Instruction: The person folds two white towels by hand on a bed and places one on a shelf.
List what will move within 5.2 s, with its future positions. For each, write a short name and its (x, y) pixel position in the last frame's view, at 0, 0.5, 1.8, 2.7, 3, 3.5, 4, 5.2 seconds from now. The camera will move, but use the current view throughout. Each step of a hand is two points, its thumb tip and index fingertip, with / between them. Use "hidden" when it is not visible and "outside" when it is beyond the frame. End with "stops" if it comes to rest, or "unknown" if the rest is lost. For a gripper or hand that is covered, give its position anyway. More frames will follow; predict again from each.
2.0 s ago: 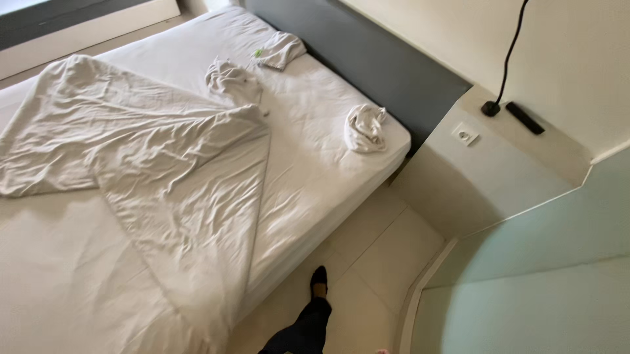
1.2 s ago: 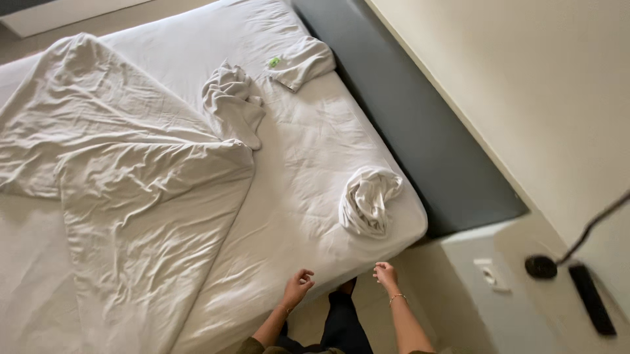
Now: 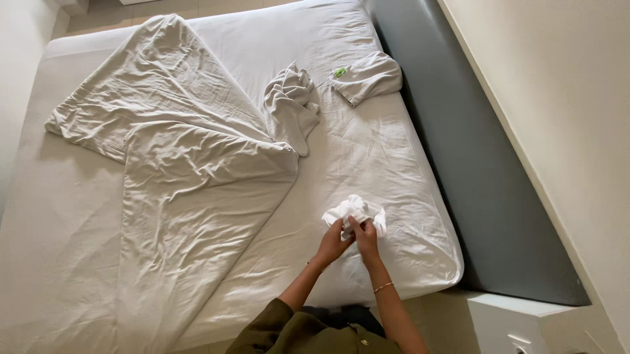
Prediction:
white pillowcase-like towel: (354, 214) (317, 258) (325, 246) (330, 249) (327, 254) (325, 251) (330, 255) (325, 253)
left hand: (356, 238)/(348, 220) (322, 217)/(331, 221) (328, 211)/(334, 211) (325, 225)/(328, 216) (324, 223)/(329, 228) (318, 216)/(326, 211) (323, 216)/(332, 204) (341, 212)/(338, 214)
right hand: (349, 218)/(352, 222) (326, 239)/(327, 222) (333, 232)/(336, 227) (341, 224)/(336, 220) (346, 211)/(347, 224) (338, 229)/(355, 236) (323, 232)/(328, 208) (329, 242)/(335, 221)

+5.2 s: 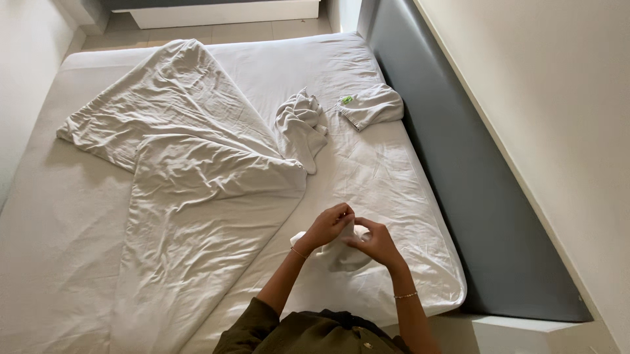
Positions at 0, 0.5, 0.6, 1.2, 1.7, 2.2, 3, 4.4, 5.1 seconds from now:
white pillowcase-like towel: (342, 250) (349, 251) (349, 255) (330, 242) (327, 245) (325, 238) (333, 251) (342, 256) (343, 236)
left hand: (353, 217)/(349, 219) (340, 246)/(340, 220) (347, 232)/(349, 215) (287, 193)/(276, 198) (259, 209)/(255, 207) (251, 194)/(243, 198) (345, 205)/(333, 178) (349, 233)/(349, 233) (283, 218)/(282, 217)
right hand: (342, 244)/(347, 225) (370, 221)/(370, 226) (365, 226)/(366, 231) (394, 245)/(403, 247) (382, 247)/(392, 247) (408, 229)/(411, 228) (338, 208)/(340, 209) (346, 237)/(345, 235) (396, 211)/(404, 214)

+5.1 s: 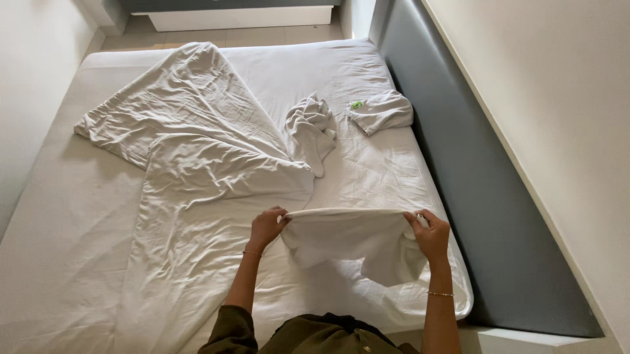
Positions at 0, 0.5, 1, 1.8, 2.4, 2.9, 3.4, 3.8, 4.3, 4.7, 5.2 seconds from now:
white pillowcase-like towel: (349, 239) (362, 232) (341, 244) (333, 249) (340, 253) (336, 243) (337, 250) (359, 183) (352, 222) (349, 261) (349, 260)
left hand: (290, 218)/(289, 217) (295, 215)/(296, 218) (331, 228)/(332, 216) (336, 221)/(337, 216) (329, 211)/(333, 211) (263, 205)/(263, 206) (329, 210)/(328, 213) (305, 155)/(307, 157) (259, 262)/(263, 267) (252, 331)/(253, 332) (308, 258)/(309, 249)
right hand: (404, 215)/(411, 219) (412, 216)/(417, 221) (354, 233)/(358, 217) (340, 232)/(342, 228) (348, 227)/(346, 226) (406, 227)/(404, 225) (375, 219)/(373, 219) (424, 181)/(424, 181) (450, 276)/(449, 275) (448, 322)/(448, 322) (406, 263)/(407, 260)

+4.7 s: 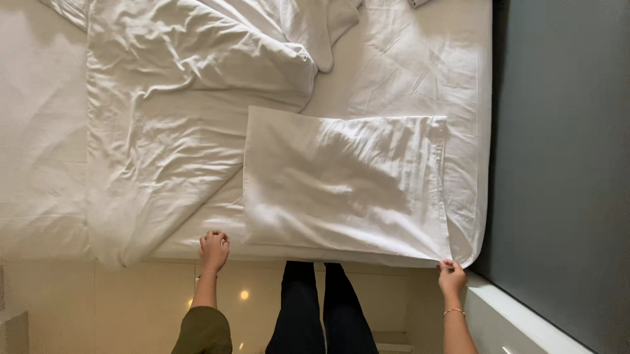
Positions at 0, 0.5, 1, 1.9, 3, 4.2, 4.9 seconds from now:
white pillowcase-like towel: (345, 185) (344, 184) (342, 183) (353, 168) (349, 172) (308, 166) (309, 171)
left hand: (226, 241)/(228, 241) (295, 175)/(298, 164) (308, 122)/(311, 116) (340, 163)/(338, 144) (348, 253)/(357, 235) (277, 241)/(269, 230) (252, 238)/(249, 238)
right hand: (442, 261)/(442, 262) (416, 193)/(418, 190) (439, 127)/(452, 127) (374, 155)/(381, 139) (428, 220)/(455, 215) (260, 241)/(261, 225) (298, 237)/(292, 236)

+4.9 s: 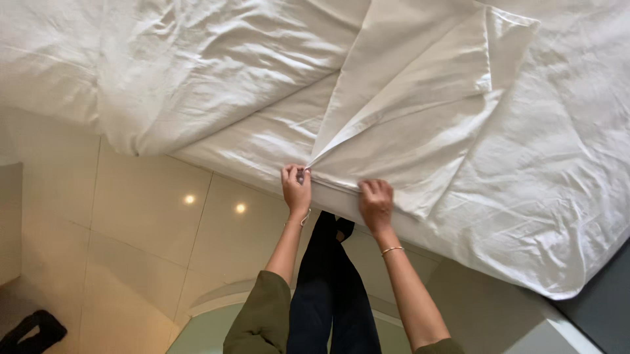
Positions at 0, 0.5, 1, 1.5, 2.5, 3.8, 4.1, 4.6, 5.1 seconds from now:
white pillowcase-like towel: (418, 108) (413, 106) (408, 122) (411, 122) (407, 120) (390, 130) (406, 124) (422, 79) (417, 80)
left hand: (308, 172)/(304, 171) (308, 176)/(307, 177) (322, 190)/(317, 174) (331, 178)/(331, 164) (329, 144)/(326, 145) (316, 204)/(313, 202) (320, 190)/(326, 178) (359, 52)/(357, 50) (362, 22)/(359, 32)
right hand: (365, 190)/(359, 186) (432, 220)/(428, 216) (426, 174)/(430, 169) (419, 67)/(435, 61) (349, 55)/(362, 31) (423, 231)/(433, 231) (456, 216)/(467, 212) (502, 74)/(517, 72) (499, 55)/(511, 44)

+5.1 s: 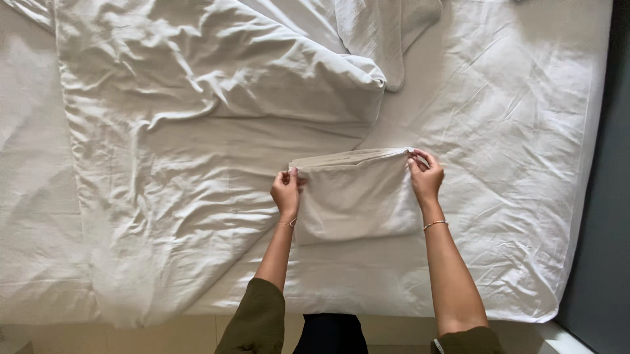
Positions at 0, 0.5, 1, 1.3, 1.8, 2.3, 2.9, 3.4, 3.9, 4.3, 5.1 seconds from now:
white pillowcase-like towel: (354, 197) (353, 194) (353, 193) (357, 210) (360, 235) (338, 237) (361, 236) (362, 239) (367, 237) (371, 240) (432, 234)
left hand: (295, 169)/(297, 174) (338, 189)/(343, 169) (334, 243)/(336, 209) (316, 239)/(327, 224) (358, 284)/(353, 254) (319, 242)/(311, 222) (363, 273)/(375, 256) (320, 227)/(309, 199) (359, 259)/(367, 224) (340, 257)/(344, 251) (421, 301)/(414, 282)
right hand: (408, 160)/(413, 150) (362, 183)/(371, 163) (397, 211)/(420, 196) (402, 233)/(418, 225) (405, 263)/(413, 240) (308, 272)/(314, 247) (396, 242)/(399, 237) (420, 225)/(420, 210) (391, 267)/(391, 264) (446, 276)/(447, 276) (563, 249)/(549, 250)

